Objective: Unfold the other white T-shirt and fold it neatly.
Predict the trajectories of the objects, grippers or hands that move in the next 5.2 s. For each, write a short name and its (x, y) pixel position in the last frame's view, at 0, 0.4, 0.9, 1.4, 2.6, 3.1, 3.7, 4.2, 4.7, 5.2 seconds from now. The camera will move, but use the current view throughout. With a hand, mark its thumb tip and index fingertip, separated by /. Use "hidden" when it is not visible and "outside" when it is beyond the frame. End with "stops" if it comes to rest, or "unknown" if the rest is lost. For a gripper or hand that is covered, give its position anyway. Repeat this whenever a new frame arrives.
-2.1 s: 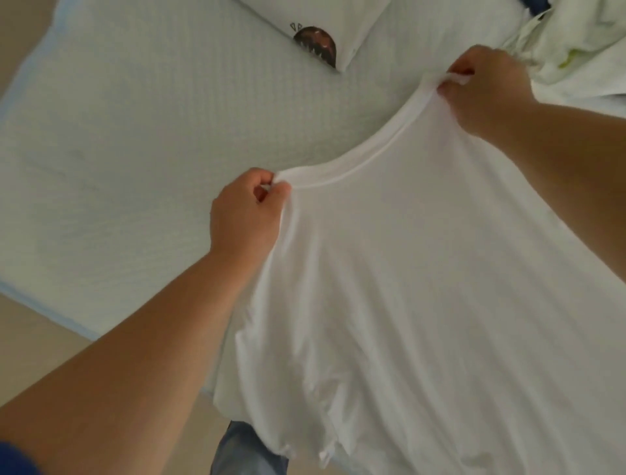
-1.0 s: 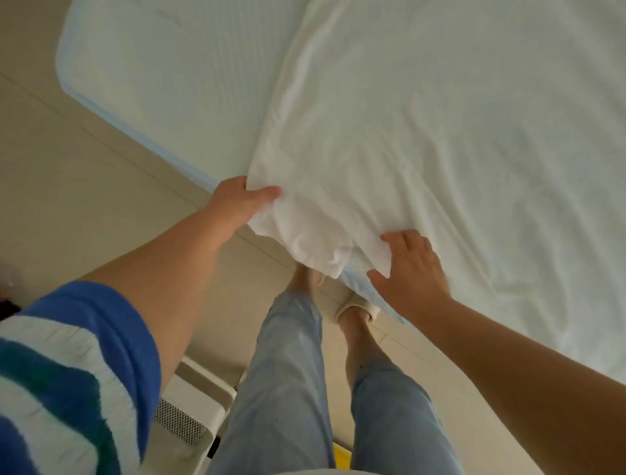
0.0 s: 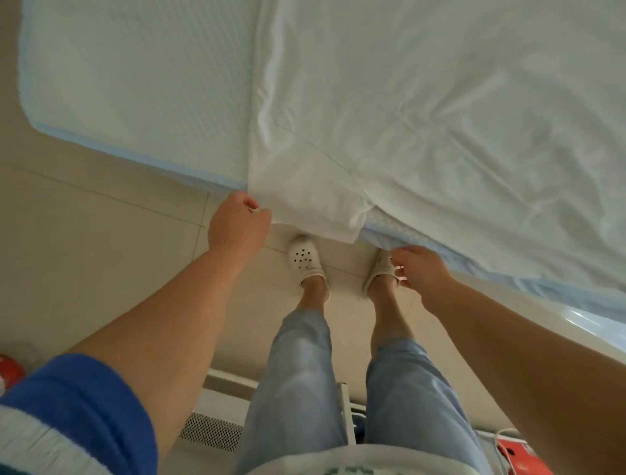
plain white T-shirt: (440, 108) (435, 80) (435, 80) (428, 131) (447, 127) (487, 111) (541, 75) (591, 47) outside outside
left hand: (263, 208)/(255, 205) (451, 217)/(448, 216) (605, 140)/(593, 125) outside outside outside outside outside outside (596, 246)/(606, 210)
right hand: (388, 255)/(386, 256) (570, 288)/(567, 283) outside outside outside outside outside outside outside outside

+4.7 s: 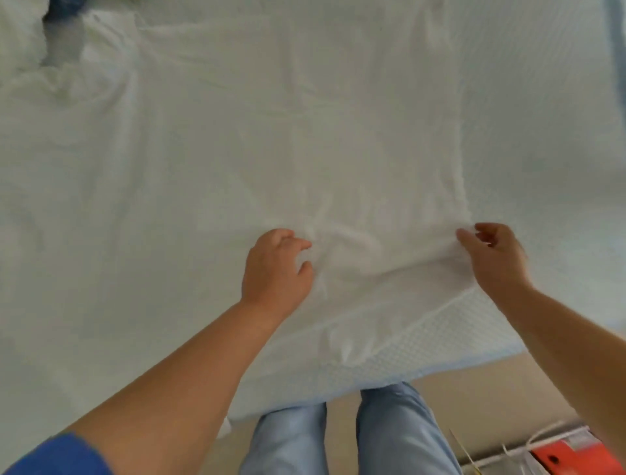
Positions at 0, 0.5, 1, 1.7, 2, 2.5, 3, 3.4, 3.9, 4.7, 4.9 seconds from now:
plain white T-shirt: (225, 196) (259, 242) (274, 271) (280, 278) (277, 285) (256, 292) (249, 285) (246, 242) (246, 242) (261, 182) (264, 168)
left hand: (302, 259)/(303, 240) (342, 363)/(337, 321) (342, 354)/(335, 341) (319, 373)/(316, 351) (255, 380)/(242, 362) (195, 395)/(196, 379) (202, 407)/(207, 390) (229, 342)/(230, 319) (236, 149)/(226, 119) (132, 22)/(114, 27) (127, 17)/(118, 23)
right hand: (457, 225)/(468, 223) (447, 276)/(454, 274) (444, 325)/(449, 303) (454, 356)/(460, 359) (461, 352)/(468, 357) (450, 351)/(451, 343) (445, 370)/(453, 364) (457, 316)/(468, 319) (446, 96)/(457, 96) outside outside

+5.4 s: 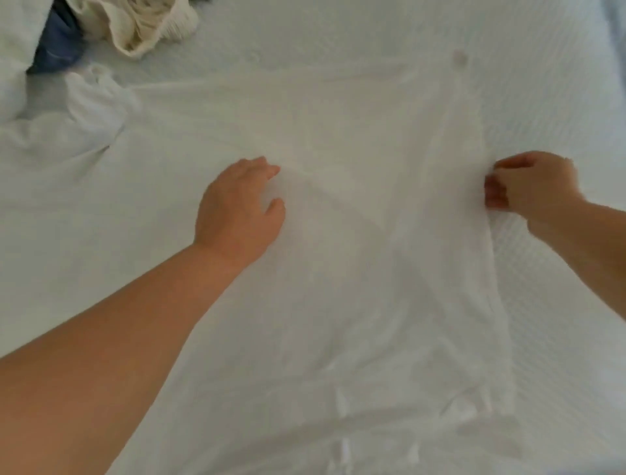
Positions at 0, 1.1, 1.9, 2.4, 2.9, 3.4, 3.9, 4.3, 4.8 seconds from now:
plain white T-shirt: (264, 274) (310, 251) (383, 336) (306, 277) (248, 292) (171, 268) (133, 271) (131, 274) (129, 300)
left hand: (279, 198)/(274, 167) (444, 306)/(442, 247) (501, 259)/(499, 252) (407, 315)/(411, 263) (157, 301)/(127, 267) (19, 237)/outside outside outside outside
right hand: (494, 183)/(493, 176) (491, 342)/(488, 339) (521, 451)/(515, 442) (465, 388)/(473, 346) (358, 302)/(365, 260) (43, 93)/(111, 61) (2, 71)/(23, 54) (68, 149)/(82, 123) (29, 376)/outside

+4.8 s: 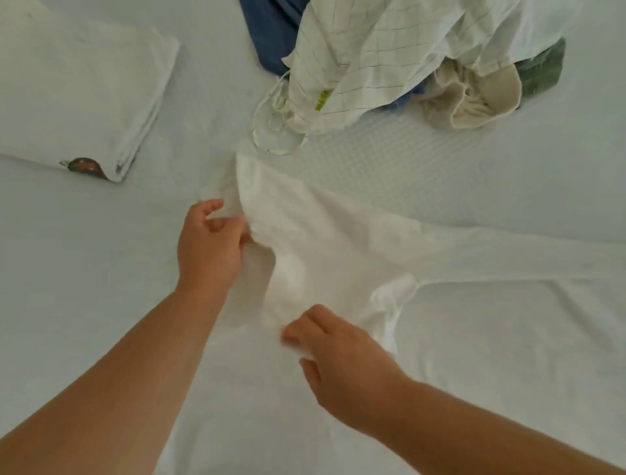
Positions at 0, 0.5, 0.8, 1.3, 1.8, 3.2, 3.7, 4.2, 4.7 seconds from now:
plain white T-shirt: (421, 333) (411, 380) (420, 398) (419, 404) (427, 414) (509, 438) (464, 435) (464, 428) (473, 409)
left hand: (241, 217)/(232, 208) (278, 282)/(270, 306) (265, 305)/(262, 329) (274, 371)/(268, 387) (314, 280)/(299, 276) (428, 314)/(434, 296) (438, 349)/(427, 325) (469, 289)/(464, 276) (474, 247)/(466, 244)
right hand: (300, 356)/(274, 326) (373, 315)/(382, 318) (368, 355)/(370, 356) (376, 370)/(378, 383) (395, 366)/(400, 378) outside outside outside outside

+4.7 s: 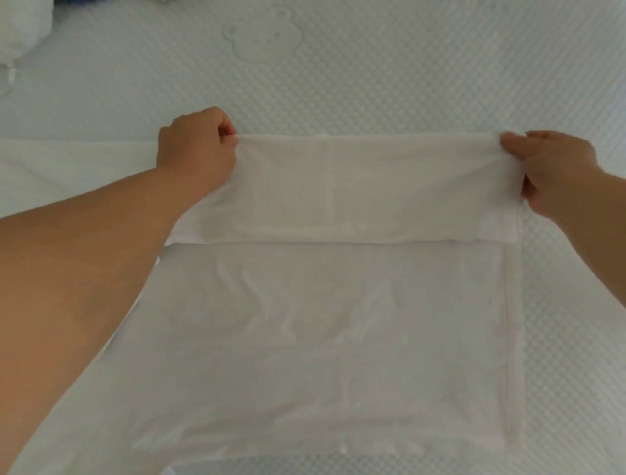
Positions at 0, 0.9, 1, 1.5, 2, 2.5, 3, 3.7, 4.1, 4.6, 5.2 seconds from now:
plain white T-shirt: (264, 289) (293, 286) (296, 283) (309, 278) (315, 280) (286, 289) (219, 299) (141, 324) (104, 326) (153, 306) (159, 305)
left hand: (230, 129)/(230, 129) (339, 208)/(321, 147) (338, 196)/(317, 139) (360, 135)/(351, 127) (378, 201)/(368, 150) (277, 303)/(271, 269) (73, 305)/(79, 321) (26, 318)/(38, 326) outside (19, 236)/(10, 229) (21, 200)/(11, 218)
right hand: (496, 132)/(512, 131) (451, 158)/(465, 120) (460, 156)/(473, 130) (520, 134)/(501, 119) (437, 195)/(447, 148) (439, 284)/(454, 236) (174, 305)/(196, 272) (119, 295)/(129, 295) (129, 207)/(104, 235) (138, 202)/(181, 194) (148, 177)/(172, 180)

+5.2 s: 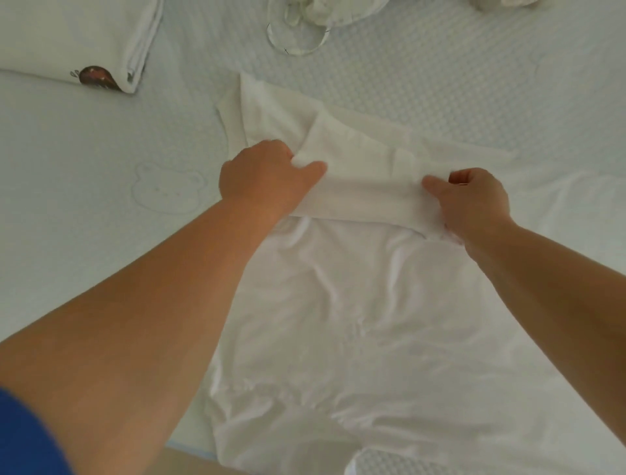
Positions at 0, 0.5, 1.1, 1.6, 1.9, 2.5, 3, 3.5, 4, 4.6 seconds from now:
plain white T-shirt: (401, 294) (397, 289) (371, 275) (378, 298) (396, 316) (376, 353) (385, 377) (429, 327) (399, 252) (402, 248)
left hand: (323, 159)/(290, 170) (316, 134)/(298, 100) (282, 146)/(238, 86) (269, 195)/(269, 149) (247, 217)/(264, 201) (221, 425)/(217, 446) (235, 463)/(243, 466) (281, 322)/(285, 317) (311, 176)/(319, 179) (290, 265)/(284, 273)
right hand: (425, 171)/(436, 179) (434, 154)/(457, 132) (357, 189)/(376, 138) (339, 232)/(346, 178) (336, 280)/(346, 228) (358, 460)/(378, 438) outside (388, 375)/(387, 387) (397, 216)/(399, 220) (392, 280)/(398, 287)

